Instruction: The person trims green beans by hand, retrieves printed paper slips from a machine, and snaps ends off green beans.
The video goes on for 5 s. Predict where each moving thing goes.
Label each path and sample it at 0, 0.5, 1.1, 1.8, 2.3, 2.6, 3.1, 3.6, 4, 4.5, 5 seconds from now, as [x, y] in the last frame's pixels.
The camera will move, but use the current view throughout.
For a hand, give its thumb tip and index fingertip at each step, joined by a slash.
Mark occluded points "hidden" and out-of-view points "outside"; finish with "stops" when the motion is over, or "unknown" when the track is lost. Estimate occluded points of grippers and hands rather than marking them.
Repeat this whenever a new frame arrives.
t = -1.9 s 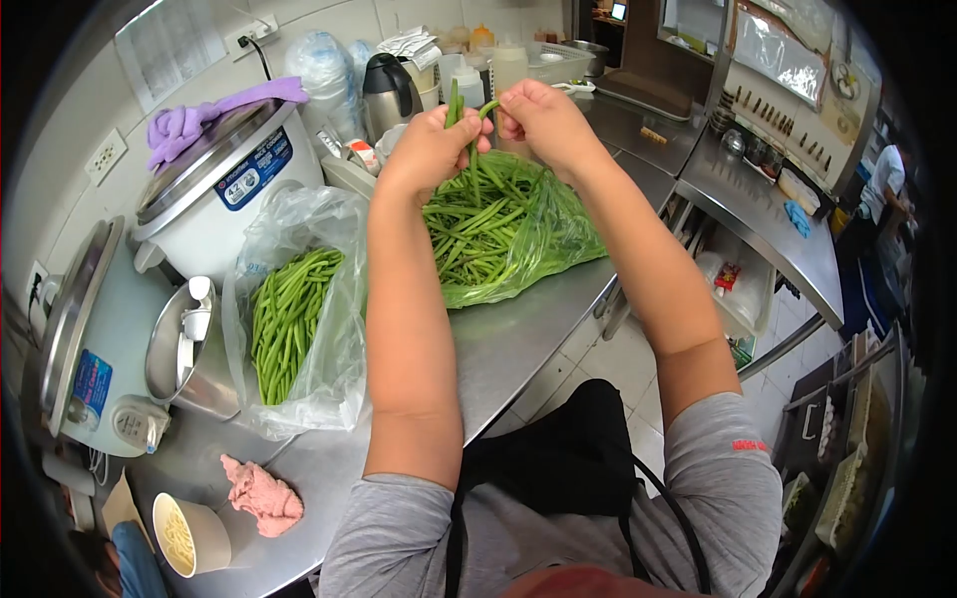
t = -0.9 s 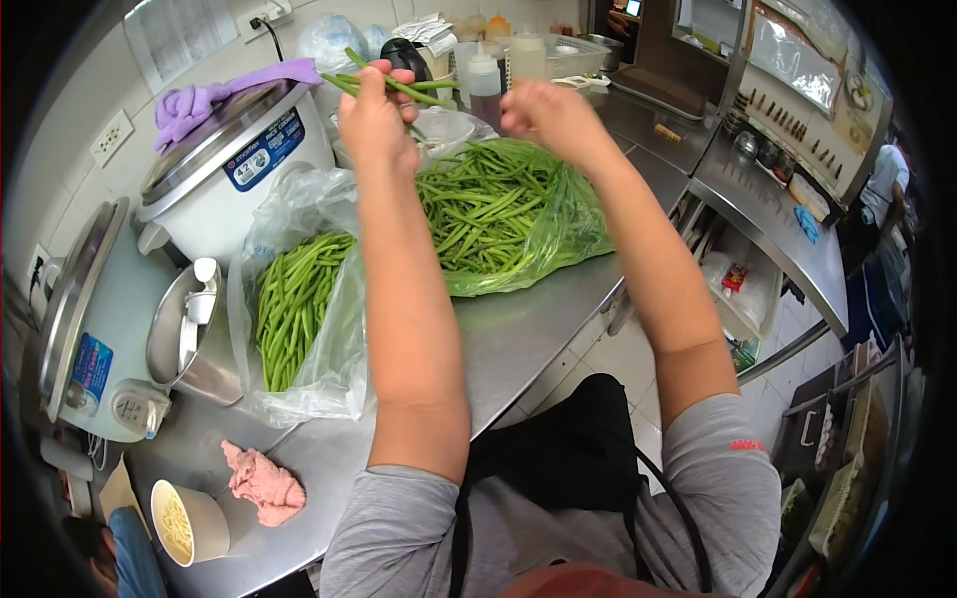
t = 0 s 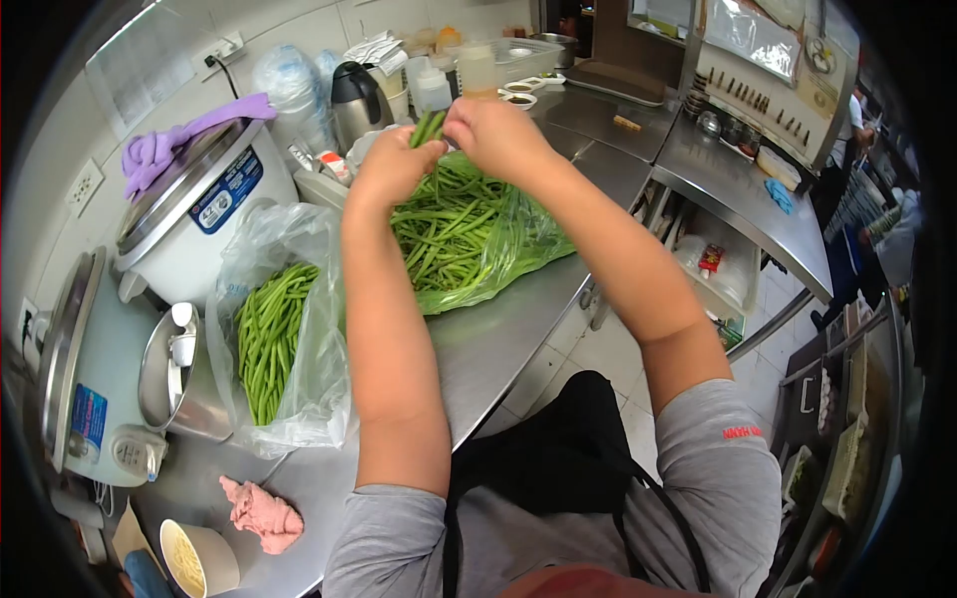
bunch of green beans: [426, 132] [384, 115] [370, 102] [462, 137] [448, 123] [445, 128] [442, 125] [417, 121] [381, 114] [377, 99] [358, 129]
left hand: [445, 143]/[442, 148] [406, 110]/[404, 114] [388, 85]/[393, 89] [475, 147]/[469, 136] [464, 134]/[454, 132] [461, 143]/[446, 143] [462, 137]/[454, 146] [437, 119]/[433, 127] [403, 107]/[401, 109] [401, 77]/[398, 89] [360, 92]/[365, 101]
right hand: [453, 126]/[459, 129] [438, 155]/[441, 166] [526, 63]/[519, 71] [503, 147]/[503, 144] [495, 128]/[499, 123] [481, 121]/[485, 110] [470, 129]/[479, 126] [468, 108]/[469, 135] [472, 139]/[475, 148] [474, 172]/[482, 169] [455, 185]/[446, 182]

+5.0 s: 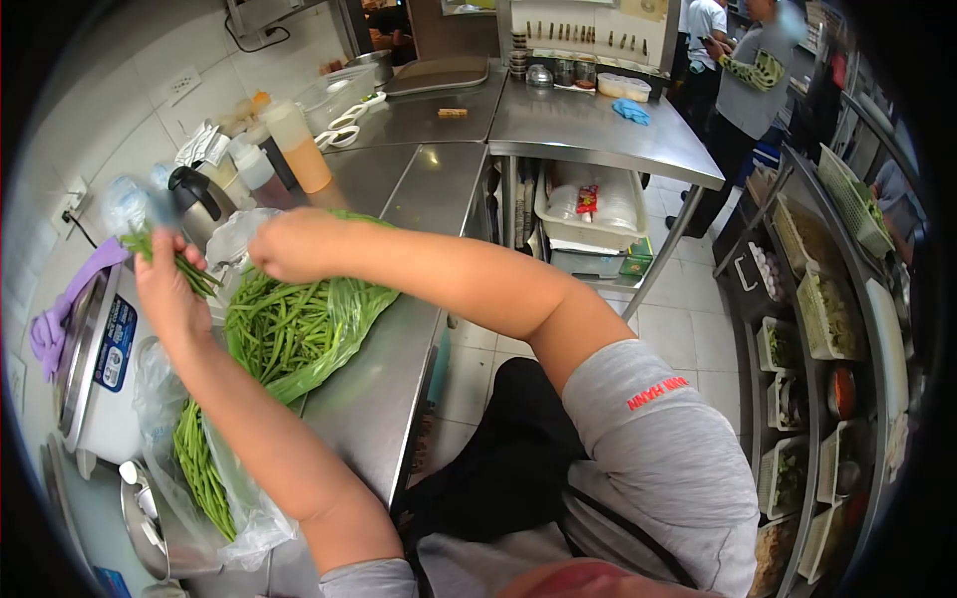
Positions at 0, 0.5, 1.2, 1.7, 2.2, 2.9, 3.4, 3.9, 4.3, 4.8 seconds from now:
bunch of green beans: [170, 259] [226, 220] [207, 222] [193, 219] [203, 197] [254, 216] [231, 217] [174, 248] [158, 270] [236, 225]
left hand: [158, 226]/[167, 230] [247, 217]/[244, 225] [224, 209]/[222, 221] [205, 209]/[208, 222] [206, 197]/[213, 204] [279, 215]/[275, 217] [249, 215]/[247, 218] [173, 227]/[176, 229] [137, 249]/[143, 249] [253, 227]/[254, 232]
right hand: [274, 265]/[267, 265] [241, 189]/[238, 187] [272, 209]/[270, 210] [242, 231]/[246, 245] [270, 212]/[289, 202] [279, 203]/[287, 196] [256, 180]/[265, 183] [244, 220]/[254, 226] [289, 259]/[300, 247] [258, 202]/[260, 193]

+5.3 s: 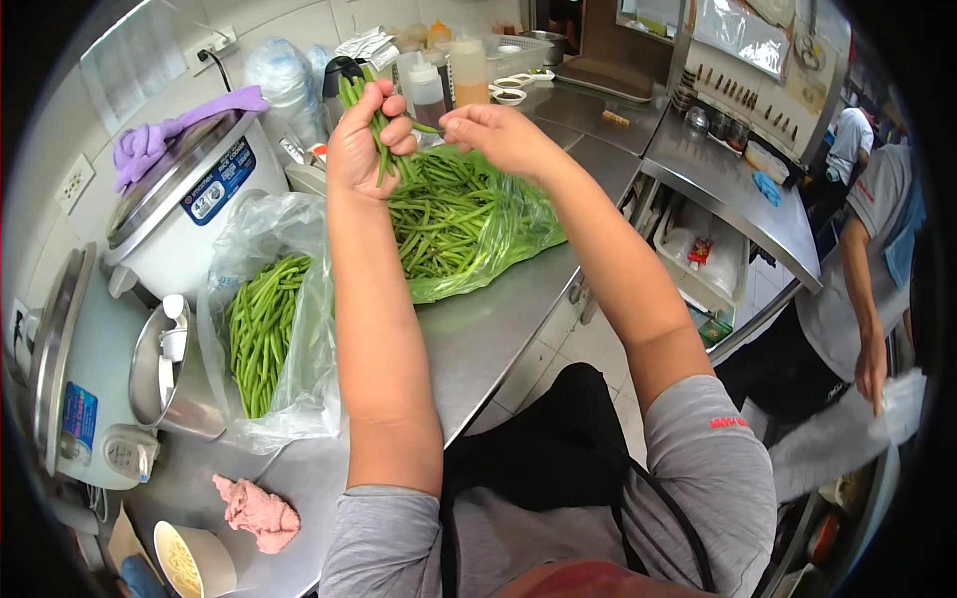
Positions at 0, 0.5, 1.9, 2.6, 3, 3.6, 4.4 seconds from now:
bunch of green beans: [374, 120] [375, 114] [269, 267] hidden hidden hidden hidden
left hand: [370, 84]/[385, 86] [366, 85]/[380, 88] [282, 281]/[264, 258] [319, 313]/[280, 272] [309, 192]/[285, 196] [437, 194]/[429, 191] [354, 75]/[372, 80]
right hand: [448, 126]/[443, 129] [476, 75]/[462, 92] [544, 172]/[542, 176] stops

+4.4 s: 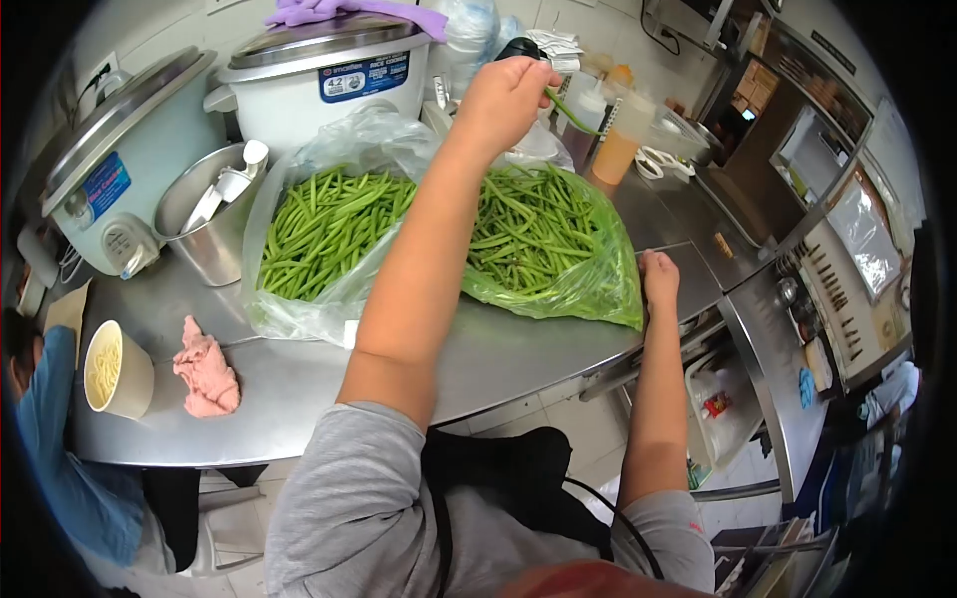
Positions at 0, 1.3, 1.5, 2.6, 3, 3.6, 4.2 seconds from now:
bunch of green beans: [556, 102] [555, 90] [547, 114] [574, 137] [543, 117] [560, 149] [546, 121]
left hand: [552, 68]/[562, 83] [552, 63]/[574, 79] [531, 55]/[549, 78] [571, 131]/[557, 153] [563, 129]/[560, 134] [562, 156]/[556, 165] [560, 105]/[566, 120]
right hand: [647, 252]/[642, 262] [563, 147]/[550, 149] [557, 145]/[542, 151] [589, 136]/[577, 153] [531, 213]/[539, 213] [585, 165]/[589, 168] [562, 149]/[552, 161]

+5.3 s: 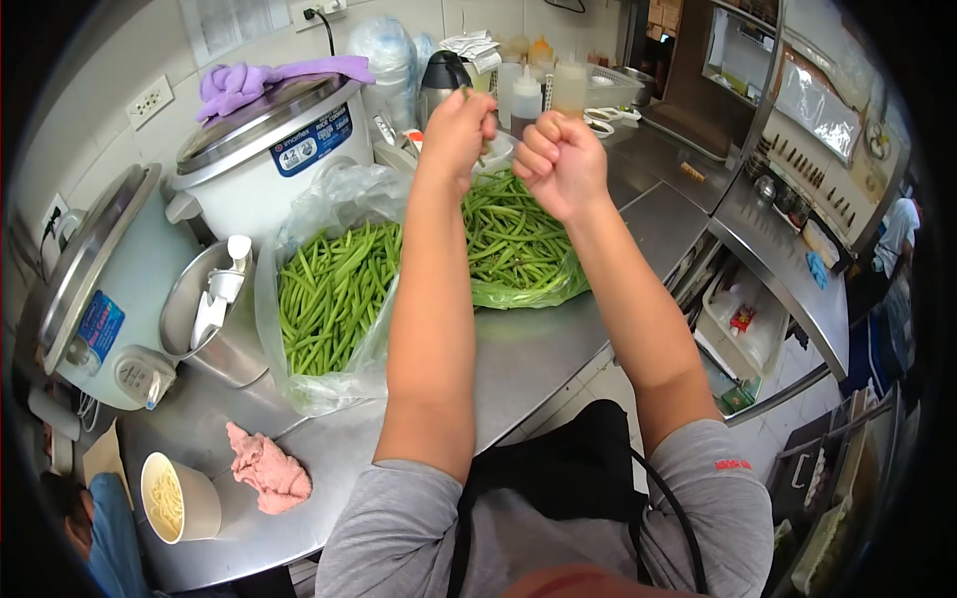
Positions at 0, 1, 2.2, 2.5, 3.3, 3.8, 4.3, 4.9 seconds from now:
bunch of green beans: [471, 115] [528, 124] [501, 120] [467, 129] [524, 129] [506, 119] [498, 124] [471, 105]
left hand: [488, 95]/[490, 106] [536, 123]/[543, 131] [494, 88]/[507, 105] [456, 96]/[469, 110] [540, 135]/[539, 144] [520, 104]/[524, 114] [505, 93]/[512, 101] [471, 69]/[482, 77]
right hand: [552, 121]/[557, 142] [557, 106]/[540, 110] [567, 126]/[556, 137] [542, 166]/[544, 171] [559, 134]/[565, 132] [597, 118]/[588, 131] [573, 122]/[568, 141] [511, 198]/[526, 192]

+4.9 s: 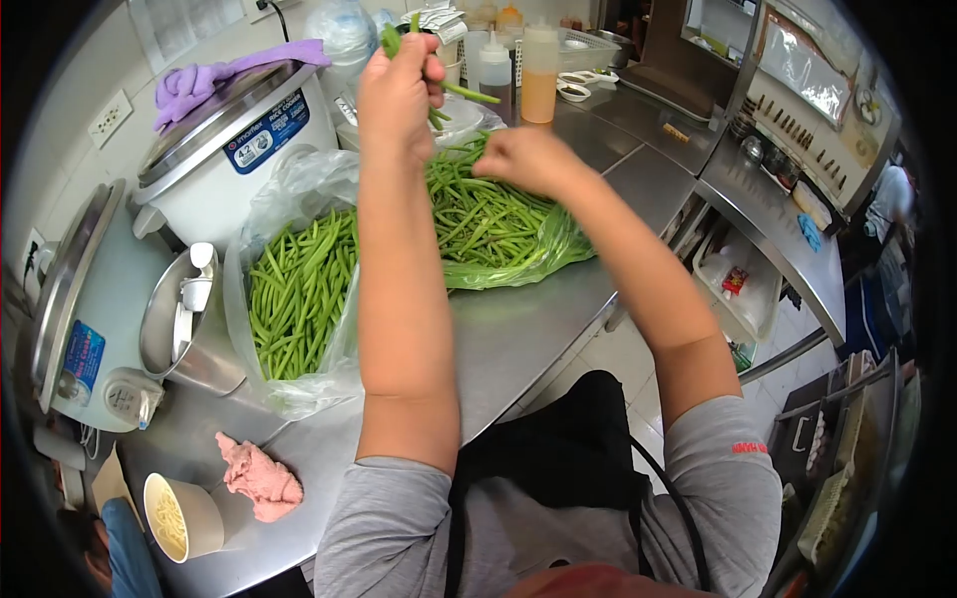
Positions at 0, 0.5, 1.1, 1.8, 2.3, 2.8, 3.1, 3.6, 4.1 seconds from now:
bunch of green beans: [422, 75] [483, 97] [476, 89] [459, 70] [495, 109] [449, 78] [431, 74] [399, 97] [454, 87]
left hand: [418, 35]/[432, 43] [499, 105]/[502, 104] [497, 77]/[500, 79] [483, 62]/[488, 68] [510, 125]/[497, 120] [467, 67]/[461, 75] [448, 63]/[447, 70] [396, 61]/[402, 78] [479, 72]/[483, 76]
right hand: [479, 170]/[496, 163] [504, 88]/[503, 91] [532, 78]/[525, 101] [532, 153]/[537, 157] [526, 99]/[527, 97] [499, 119]/[498, 128] [507, 96]/[508, 106] [483, 180]/[479, 177] [489, 97]/[490, 98]

